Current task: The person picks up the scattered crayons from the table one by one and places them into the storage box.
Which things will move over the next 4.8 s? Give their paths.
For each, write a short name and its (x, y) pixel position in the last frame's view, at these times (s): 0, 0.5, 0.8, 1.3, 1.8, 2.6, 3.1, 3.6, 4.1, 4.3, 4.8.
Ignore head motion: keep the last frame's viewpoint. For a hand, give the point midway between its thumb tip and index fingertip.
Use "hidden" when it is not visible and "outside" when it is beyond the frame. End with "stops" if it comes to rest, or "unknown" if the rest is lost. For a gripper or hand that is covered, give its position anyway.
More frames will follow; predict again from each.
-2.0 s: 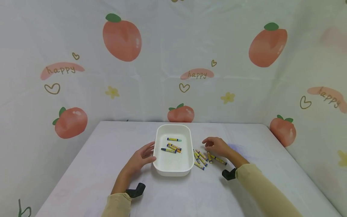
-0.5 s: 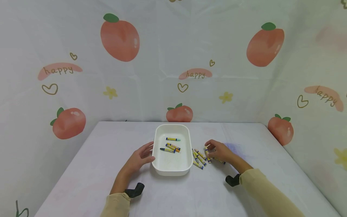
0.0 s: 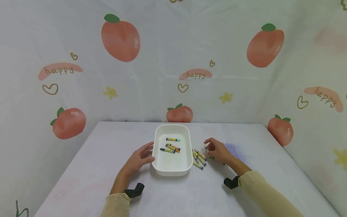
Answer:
white crayon with yellow wrapper: (207, 152) (204, 144) (202, 142) (200, 139) (193, 132) (179, 132) (176, 144) stops
right hand: (204, 149) (202, 142) (199, 140) (196, 137) (190, 130) (175, 131) (176, 132) (180, 128) (189, 128) (192, 130) (199, 138)

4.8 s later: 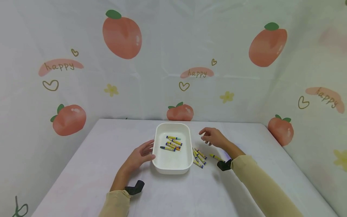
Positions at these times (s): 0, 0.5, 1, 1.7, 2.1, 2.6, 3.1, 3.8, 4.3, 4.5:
yellow crayon with yellow wrapper: (217, 158) (217, 158) (218, 158) (213, 153) (209, 149) (209, 148) (207, 145) (197, 134) (187, 129) (183, 132)
right hand: (199, 137) (204, 146) (209, 154) (207, 149) (205, 145) (205, 145) (203, 142) (193, 130) (182, 127) (178, 130)

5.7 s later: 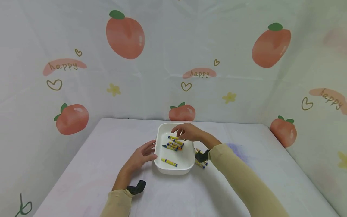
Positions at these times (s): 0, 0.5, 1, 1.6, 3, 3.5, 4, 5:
peach crayon with yellow wrapper: (203, 154) (203, 154) (203, 154) (203, 154) (203, 155) (204, 154) (202, 145) (190, 136)
right hand: (173, 137) (183, 132) (194, 135) (198, 143) (199, 154) (200, 152) (198, 142) (185, 133)

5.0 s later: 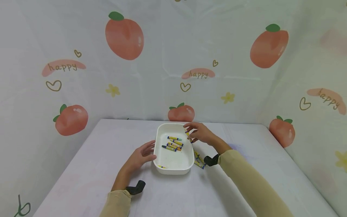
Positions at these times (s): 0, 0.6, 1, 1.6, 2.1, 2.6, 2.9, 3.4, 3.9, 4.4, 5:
peach crayon with yellow wrapper: (189, 136) (181, 139) (176, 143) (170, 155) stops
right hand: (184, 133) (175, 137) (171, 140) (174, 137) (184, 133) (192, 137) (195, 142) (197, 151) (197, 156) (197, 158) (200, 153)

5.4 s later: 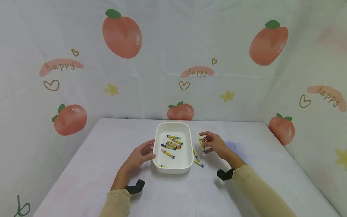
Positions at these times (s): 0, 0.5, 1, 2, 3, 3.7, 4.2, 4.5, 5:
light green crayon with yellow wrapper: (202, 145) (197, 132) (189, 133) (178, 138) (170, 152) stops
right hand: (199, 141) (194, 129) (186, 128) (173, 136) (178, 134) (191, 134) (194, 140) (193, 145) (193, 150)

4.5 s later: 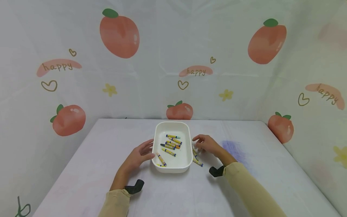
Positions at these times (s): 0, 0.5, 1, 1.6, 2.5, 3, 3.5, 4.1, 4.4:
gray crayon with yellow wrapper: (195, 154) (195, 153) (195, 152) (197, 151) (197, 136) (191, 131) (182, 133) (164, 154) (164, 154)
right hand: (193, 144) (192, 150) (192, 152) (193, 150) (193, 133) (188, 128) (178, 130) (175, 132) (179, 131)

